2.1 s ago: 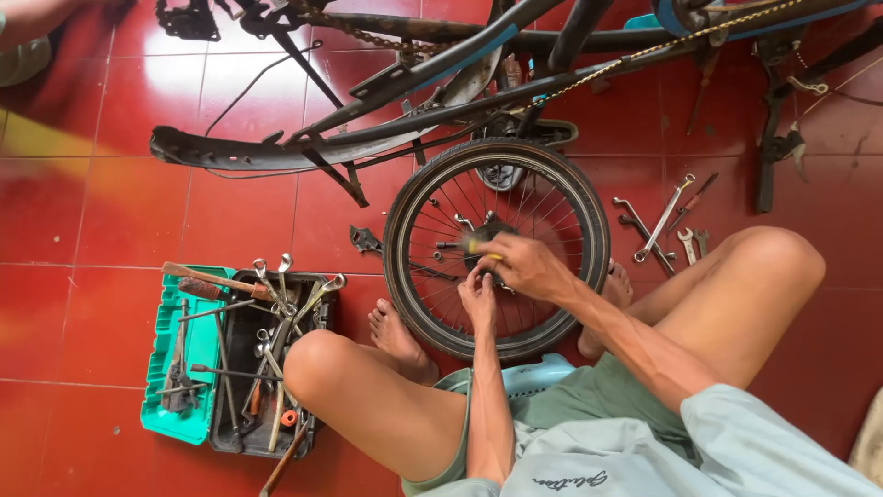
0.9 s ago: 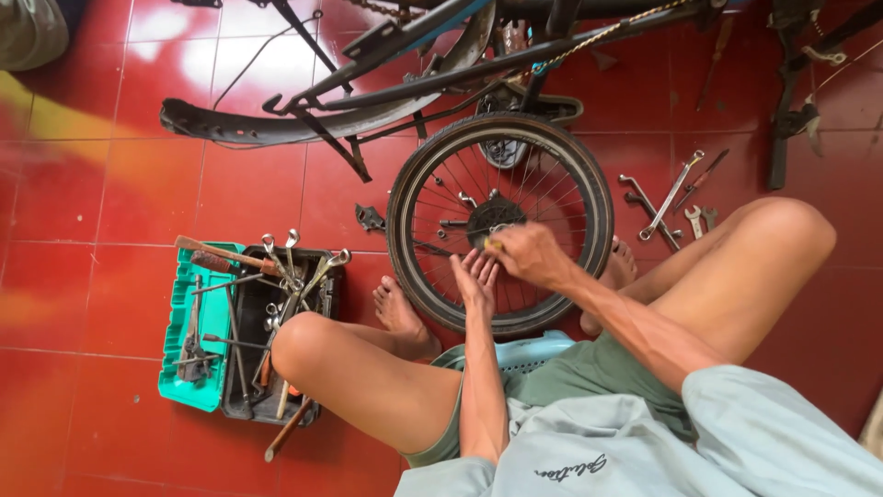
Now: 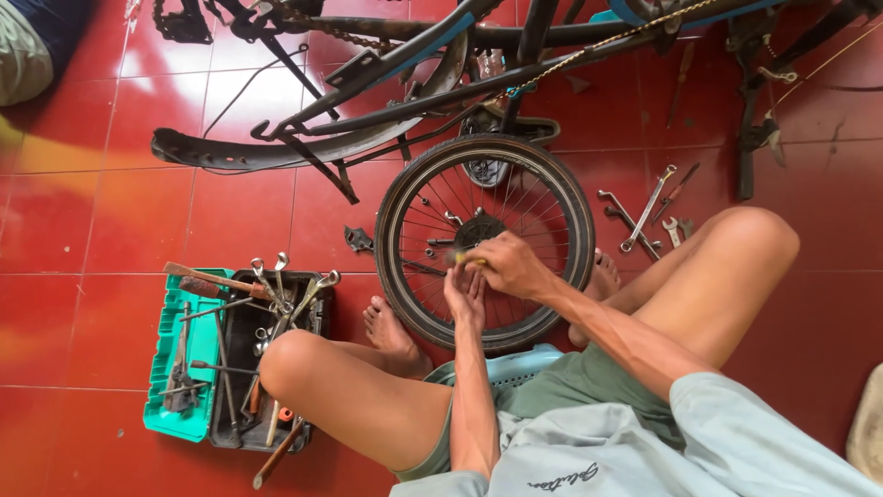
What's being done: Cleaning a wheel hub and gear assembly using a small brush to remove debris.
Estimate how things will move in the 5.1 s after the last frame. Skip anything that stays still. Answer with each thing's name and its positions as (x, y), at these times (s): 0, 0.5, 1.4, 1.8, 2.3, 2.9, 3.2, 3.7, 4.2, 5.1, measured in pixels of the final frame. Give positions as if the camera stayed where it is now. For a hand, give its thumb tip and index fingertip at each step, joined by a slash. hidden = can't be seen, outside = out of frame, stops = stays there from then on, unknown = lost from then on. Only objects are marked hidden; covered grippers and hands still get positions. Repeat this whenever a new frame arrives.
small yellow-handled brush: (470, 260) (471, 259) (514, 191) (492, 208) (491, 235) (485, 215) (489, 208) (499, 218) (510, 221) (535, 198)
left hand: (450, 267)/(461, 260) (450, 267)/(459, 263) (475, 264)/(473, 253) (494, 272)/(487, 271) (483, 276)/(483, 270) (488, 287)/(485, 283) (487, 285)/(483, 281) (483, 235)/(473, 216) (455, 244)/(442, 200) (485, 250)/(483, 253)
right hand: (466, 268)/(465, 260) (471, 268)/(469, 258) (511, 200)/(514, 191) (495, 222)/(492, 213) (485, 247)/(487, 239) (486, 235)/(486, 226) (491, 227)/(489, 216) (494, 221)/(494, 213) (506, 228)/(508, 222) (540, 194)/(538, 195)

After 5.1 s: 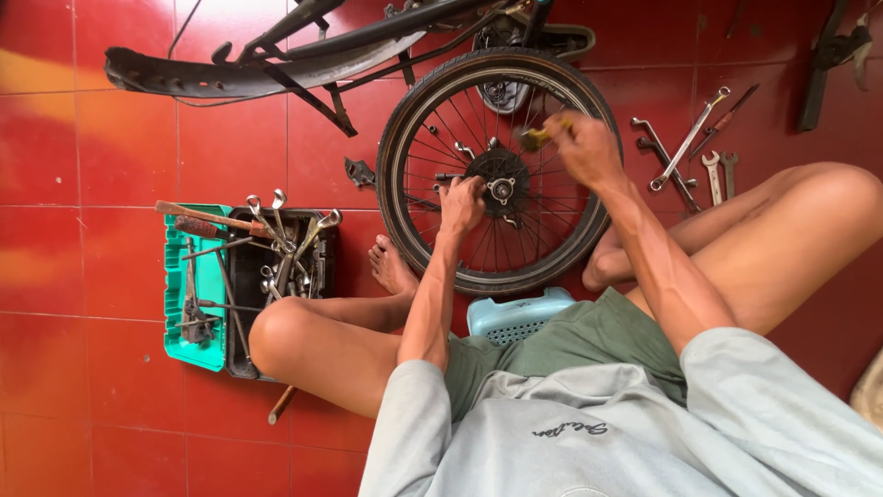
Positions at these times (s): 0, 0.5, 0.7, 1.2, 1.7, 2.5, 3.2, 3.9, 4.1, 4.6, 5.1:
small yellow-handled brush: (542, 134) (565, 114) (559, 107) (535, 116) (543, 111) (530, 121) (532, 121) (541, 109) (535, 132) (539, 116) (534, 126)
right hand: (548, 129)/(547, 129) (568, 108)/(571, 110) (554, 128)/(557, 115) (541, 147)/(539, 131) (548, 136)/(546, 120) (533, 133)/(532, 123) (538, 145)/(534, 130) (542, 134)/(545, 116) (531, 150)/(534, 142) (545, 121)/(544, 117) (530, 153)/(534, 133)

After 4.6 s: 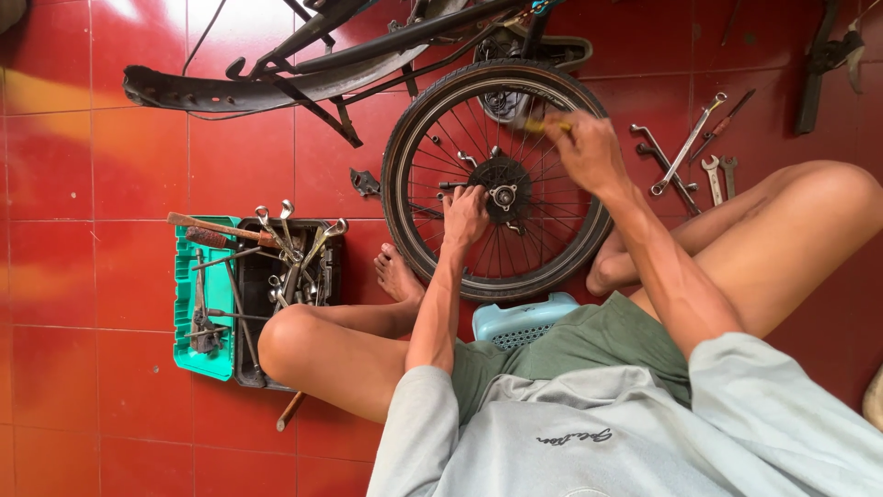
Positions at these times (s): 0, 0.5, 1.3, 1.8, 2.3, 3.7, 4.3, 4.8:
small yellow-handled brush: (539, 126) (536, 135) (511, 143) (510, 201) (491, 111) (502, 180) (497, 125) (507, 193)
left hand: (488, 196)/(485, 197) (489, 195)/(485, 198) (489, 196)/(486, 196) (487, 198)/(476, 175) (486, 201)/(491, 186) stops
right hand: (546, 130)/(544, 127) (532, 162)/(535, 142) (514, 163)/(513, 147) (506, 215)/(513, 205) (501, 127)/(487, 116) (500, 191)/(505, 185) (503, 151)/(500, 133) (506, 202)/(511, 199)

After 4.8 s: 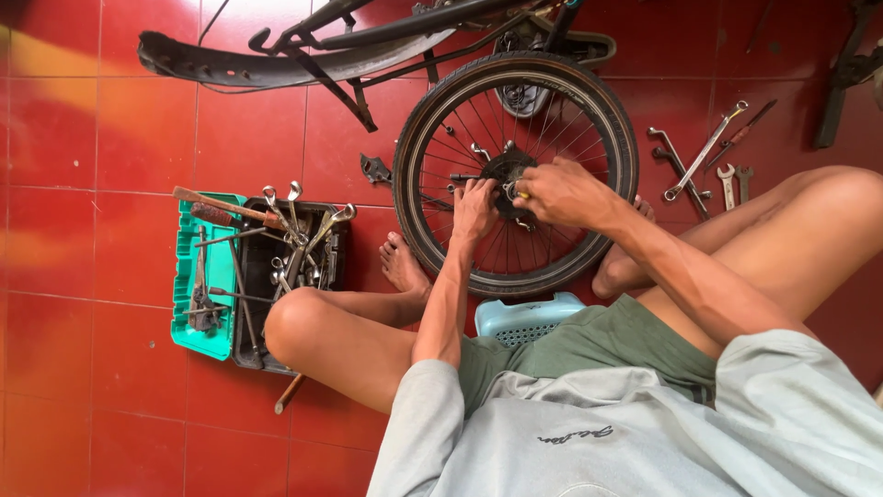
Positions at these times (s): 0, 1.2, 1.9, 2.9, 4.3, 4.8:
small yellow-handled brush: (520, 192) (544, 143) (544, 135) (543, 131) (518, 141) (521, 120)
left hand: (498, 195)/(498, 187) (534, 190)/(505, 204) (515, 187)/(499, 209) (519, 183)/(499, 202) (536, 203)/(506, 199) (505, 186)/(492, 175)
right hand: (518, 200)/(523, 198) (546, 144)/(547, 141) (543, 136)/(546, 131) (545, 131)/(546, 130) (525, 160)/(519, 150) (533, 133)/(536, 135)

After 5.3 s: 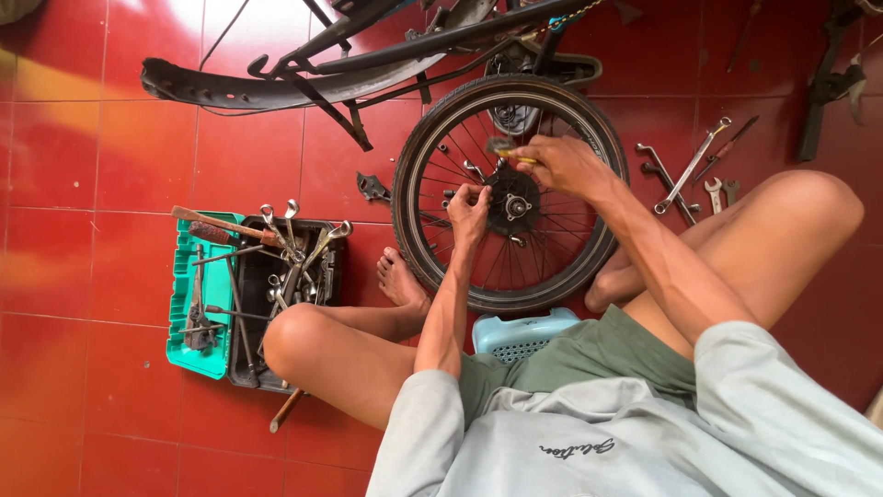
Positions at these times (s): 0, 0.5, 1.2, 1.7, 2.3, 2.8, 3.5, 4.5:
small yellow-handled brush: (510, 153) (522, 132) (518, 164) (523, 174) (511, 182) (477, 150) (520, 126) (536, 116)
right hand: (516, 167)/(512, 160) (530, 145)/(530, 135) (514, 165)/(518, 164) (519, 174)/(520, 176) (505, 192)/(510, 187) (497, 179)/(486, 163) (527, 149)/(522, 134) (545, 140)/(544, 127)

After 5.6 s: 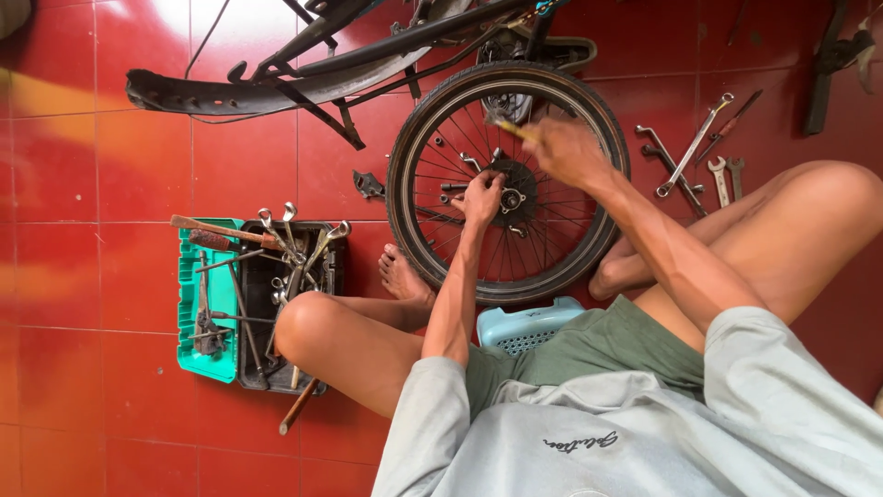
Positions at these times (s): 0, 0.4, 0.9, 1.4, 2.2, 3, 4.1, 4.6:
small yellow-handled brush: (510, 127) (543, 126) (541, 136) (545, 140) (495, 181) (553, 100) (539, 82) (513, 93)
left hand: (503, 175)/(505, 175) (540, 186)/(501, 187) (532, 202)/(505, 183) (518, 213)/(505, 179) (502, 208)/(473, 174) (517, 216)/(486, 174) (518, 214)/(494, 183) (526, 211)/(503, 177)
right hand: (530, 150)/(531, 148) (549, 117)/(549, 122) (543, 127)/(544, 133) (541, 127)/(547, 139) (495, 171)/(504, 176) (581, 95)/(568, 93) (568, 74)/(568, 69) (505, 90)/(522, 109)

